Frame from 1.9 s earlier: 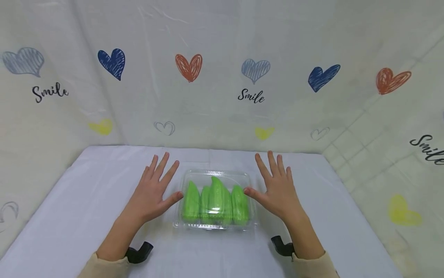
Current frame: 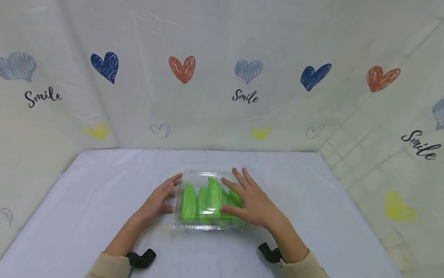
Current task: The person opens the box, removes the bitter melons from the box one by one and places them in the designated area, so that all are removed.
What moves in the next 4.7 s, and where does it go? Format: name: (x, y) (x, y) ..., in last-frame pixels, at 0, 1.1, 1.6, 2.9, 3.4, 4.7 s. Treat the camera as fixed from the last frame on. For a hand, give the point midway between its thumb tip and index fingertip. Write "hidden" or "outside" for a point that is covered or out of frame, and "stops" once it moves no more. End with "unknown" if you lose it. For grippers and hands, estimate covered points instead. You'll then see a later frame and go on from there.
left hand: (183, 179) (184, 192) stops
right hand: (228, 195) (229, 192) (228, 191) (223, 204) stops

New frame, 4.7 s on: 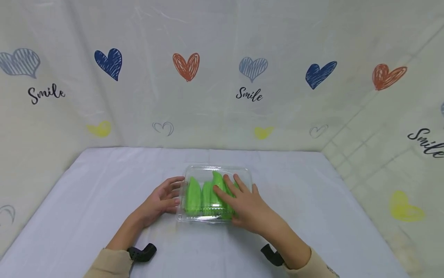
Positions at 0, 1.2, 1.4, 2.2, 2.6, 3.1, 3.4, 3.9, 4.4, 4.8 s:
right hand: (230, 203) (231, 201) (233, 201) (235, 202) (229, 204) (227, 205) (226, 203) (230, 200) (234, 190) (240, 182)

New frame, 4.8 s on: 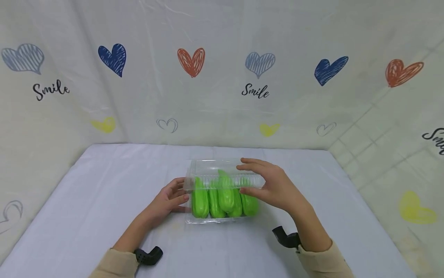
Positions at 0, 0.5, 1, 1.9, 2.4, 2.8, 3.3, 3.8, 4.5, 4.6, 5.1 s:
right hand: (246, 181) (251, 167) (259, 156) (266, 151) (269, 152) (268, 153) (267, 154) (266, 155) (264, 158) (264, 159) (260, 165)

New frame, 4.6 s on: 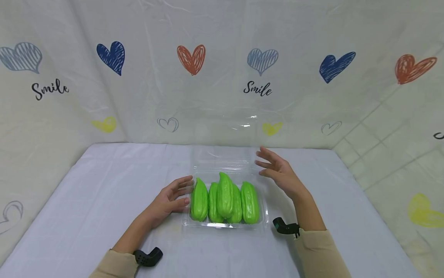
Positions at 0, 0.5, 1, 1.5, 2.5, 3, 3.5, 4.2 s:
green bitter melon: (225, 195) (225, 195) (225, 195) (225, 195) (225, 195) (225, 195) (226, 195) (236, 184)
right hand: (266, 159) (262, 165) (262, 166) (262, 162) (227, 191) (224, 197) (224, 198) (235, 187)

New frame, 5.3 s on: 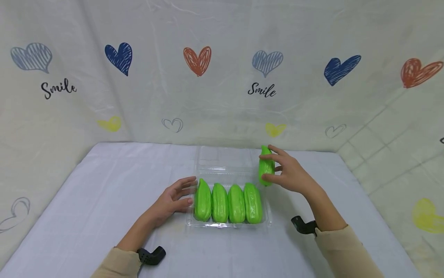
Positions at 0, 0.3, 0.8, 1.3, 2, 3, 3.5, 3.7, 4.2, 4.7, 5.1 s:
green bitter melon: (266, 165) (270, 163) (276, 161) (277, 162) (275, 162) stops
right hand: (266, 169) (271, 165) (276, 161) (279, 162) (277, 163) (273, 161) (264, 167) (253, 174) (240, 189) (245, 189) (247, 186)

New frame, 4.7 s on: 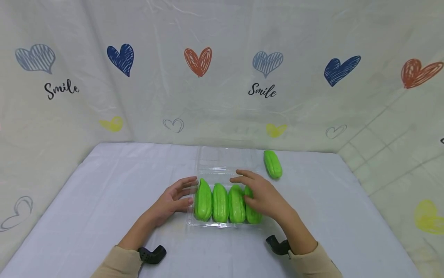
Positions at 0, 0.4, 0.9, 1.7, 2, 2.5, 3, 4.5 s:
green bitter melon: (253, 204) (252, 201) (252, 203) (245, 188) (242, 180) (245, 180) (250, 175) (279, 168)
right hand: (245, 189) (247, 186) (246, 189) (247, 177) (245, 174) (245, 173) (258, 167) (287, 158)

